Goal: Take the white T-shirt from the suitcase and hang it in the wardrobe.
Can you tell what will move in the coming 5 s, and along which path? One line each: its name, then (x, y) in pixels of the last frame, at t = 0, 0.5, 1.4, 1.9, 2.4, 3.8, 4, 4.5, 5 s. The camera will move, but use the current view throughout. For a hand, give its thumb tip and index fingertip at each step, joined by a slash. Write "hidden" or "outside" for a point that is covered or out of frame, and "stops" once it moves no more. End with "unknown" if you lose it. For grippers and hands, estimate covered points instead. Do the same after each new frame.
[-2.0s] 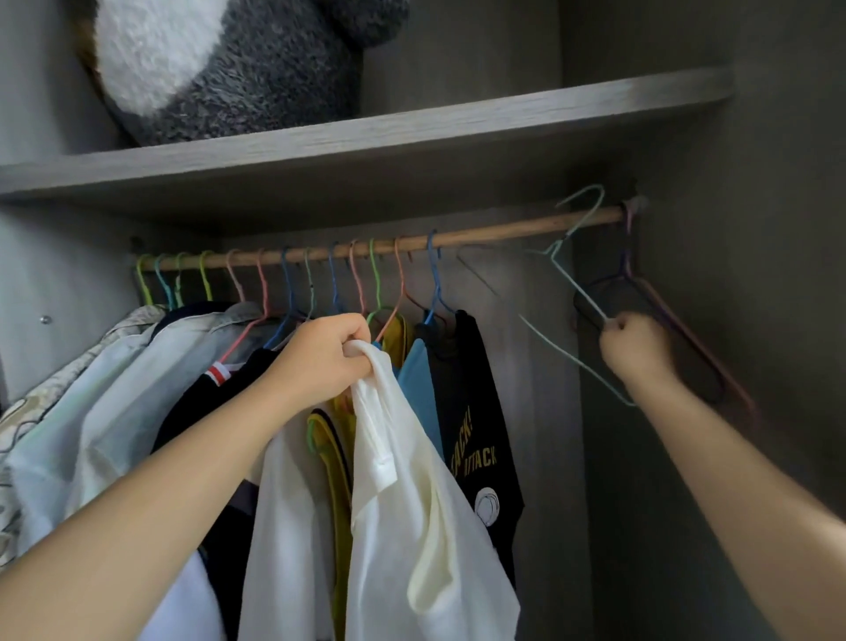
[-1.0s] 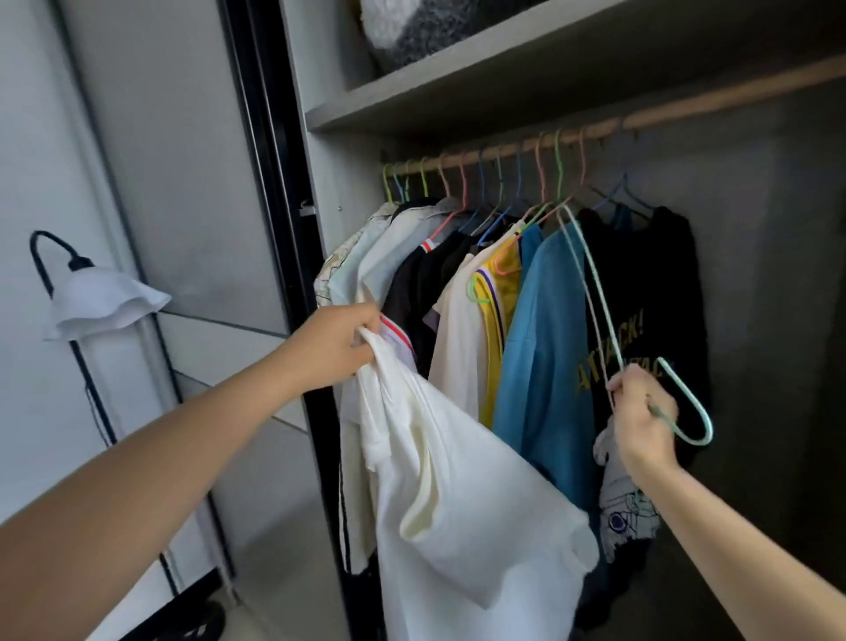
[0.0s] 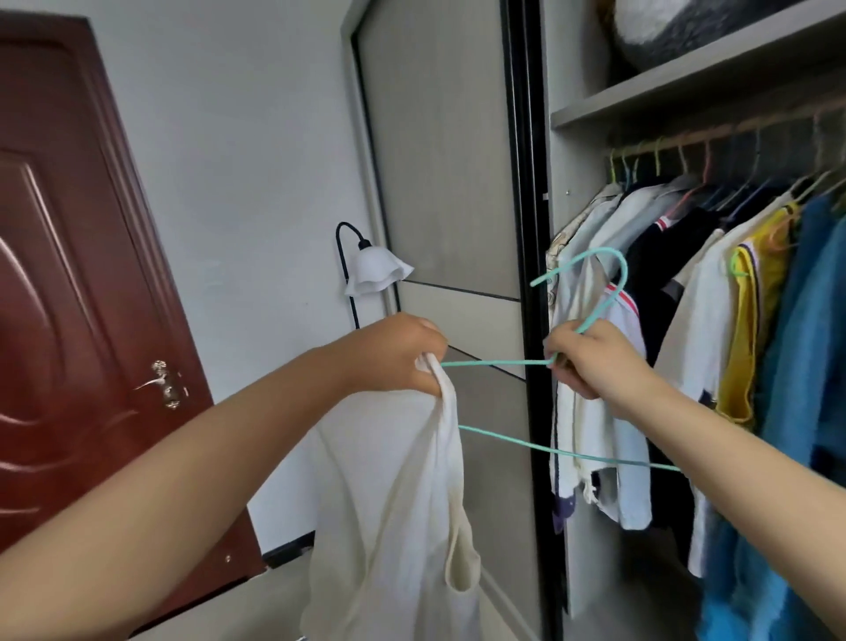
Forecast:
white T-shirt: (390, 522) (429, 498) (460, 488) (510, 498) (571, 477) outside outside outside outside
mint green hanger: (542, 390) (477, 331) (397, 314) (436, 338) (542, 305) outside outside outside outside
left hand: (457, 393)/(422, 373) (445, 312)/(424, 327) (356, 307)/(338, 333) (404, 340)/(377, 360) (509, 311)/(473, 329) outside/(837, 328) (780, 317)/(730, 336) (795, 395)/(798, 355) (818, 387)/(831, 407)
right hand: (546, 343)/(561, 362) (572, 341)/(561, 354) (559, 386)/(575, 370) (655, 346)/(676, 357) (634, 323)/(675, 333) outside unknown

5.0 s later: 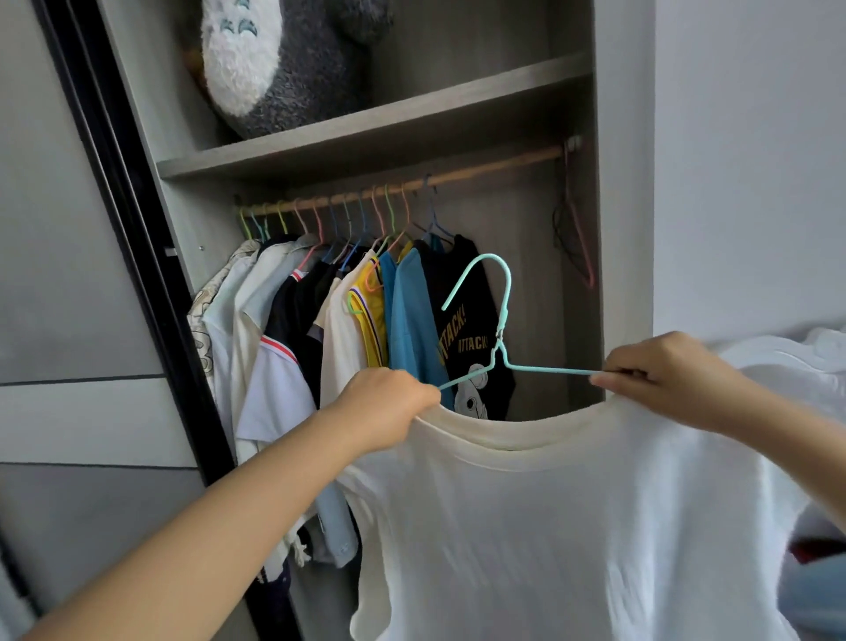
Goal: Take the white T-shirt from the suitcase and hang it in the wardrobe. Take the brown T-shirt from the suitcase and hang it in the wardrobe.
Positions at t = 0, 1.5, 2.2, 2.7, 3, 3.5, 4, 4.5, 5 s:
white T-shirt: (555, 542) (544, 558) (548, 449) (492, 321) (483, 312) (462, 328) (435, 377) hidden hidden
mint green hanger: (500, 367) (481, 379) (508, 280) (462, 203) (453, 209) (434, 221) (423, 238) hidden hidden
left hand: (406, 391)/(416, 403) (388, 388)/(372, 376) (409, 367)/(395, 357) (412, 263)/(398, 252) (413, 264)/(402, 264) (412, 268)/(402, 271) (325, 319)/(319, 317) outside unknown
right hand: (576, 368)/(607, 386) (564, 386)/(587, 402) (547, 310)/(545, 304) (475, 216)/(480, 219) (463, 219)/(464, 223) (443, 235)/(448, 242) (364, 298)/(368, 287) (89, 593)/(80, 578) outside

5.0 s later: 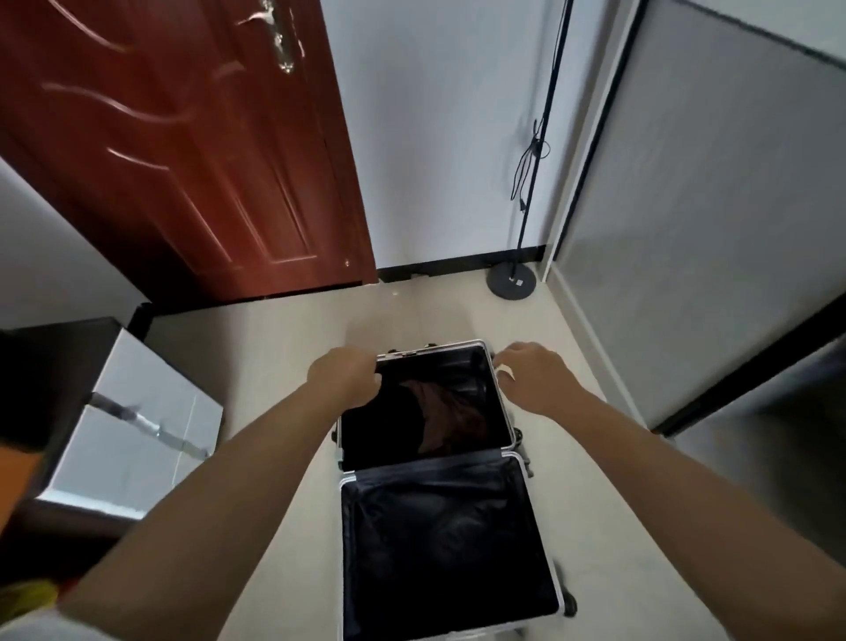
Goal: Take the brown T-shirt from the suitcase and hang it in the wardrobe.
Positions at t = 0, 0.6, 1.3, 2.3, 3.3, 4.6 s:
brown T-shirt: (447, 416) (447, 416) (446, 420) (498, 394) (710, 288) outside
left hand: (375, 371)/(366, 369) (387, 455)/(383, 450) (399, 469)/(393, 463) (420, 397)/(425, 410) (767, 183)/(784, 181) unknown
right hand: (502, 364)/(492, 358) (436, 449)/(434, 448) (428, 448)/(431, 445) (534, 341)/(528, 338) outside unknown

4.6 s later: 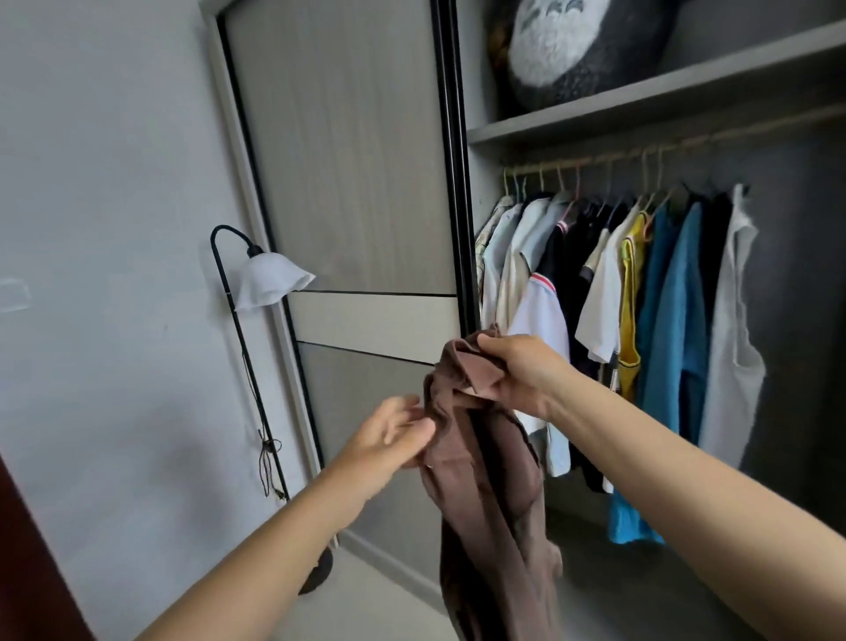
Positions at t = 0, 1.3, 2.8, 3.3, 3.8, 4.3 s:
brown T-shirt: (492, 496) (662, 384) (799, 295) (709, 276) (700, 278) (686, 293)
purple hanger: hidden outside outside outside outside (810, 198)
left hand: (433, 423)/(433, 404) (621, 239)/(630, 232) (763, 247)/(753, 257) (728, 208)/(719, 219) (699, 193)/(688, 201) (692, 211)/(677, 218)
right hand: (468, 343)/(467, 344) (691, 442)/(654, 387) outside outside outside (822, 259)/(832, 275)

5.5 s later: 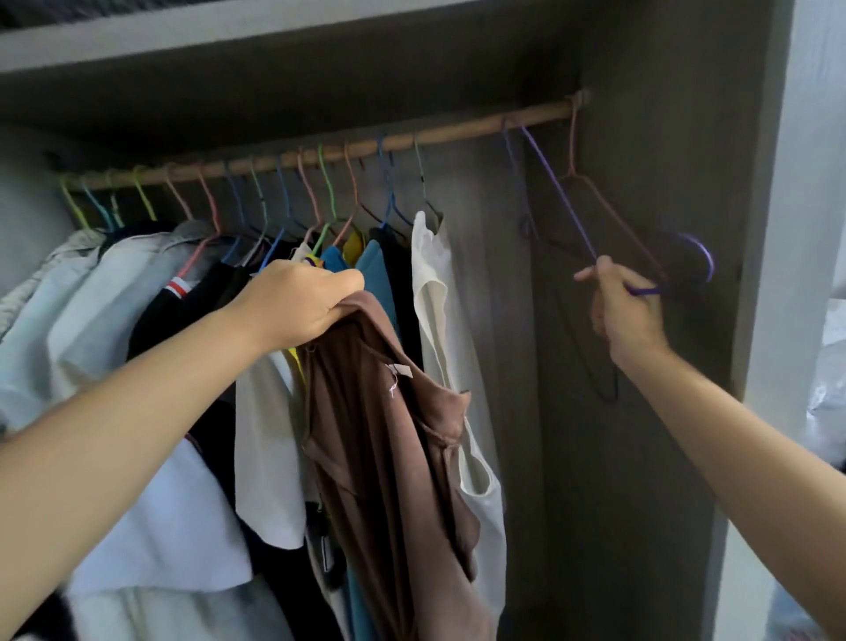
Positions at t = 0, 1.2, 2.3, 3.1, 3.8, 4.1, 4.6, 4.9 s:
brown T-shirt: (397, 476) (278, 544) (240, 511) (338, 505) (339, 485) (386, 470) (409, 477) (434, 481)
purple hanger: (582, 271) (397, 353) (402, 355) (391, 292) (326, 256) (302, 260) (335, 289) (429, 289)
left hand: (348, 301)/(339, 297) (248, 344)/(251, 347) (299, 289)/(258, 286) (368, 287)/(309, 312) (287, 235)/(234, 288) (279, 264)/(225, 321) (303, 290)/(252, 330) (385, 298)/(342, 328)
right hand: (595, 253)/(576, 276) (372, 325)/(391, 340) (373, 267)/(378, 297) (397, 248)/(415, 286) (420, 399)/(419, 405) (510, 322)/(521, 304) (551, 366)/(539, 396) (505, 308)/(468, 322)

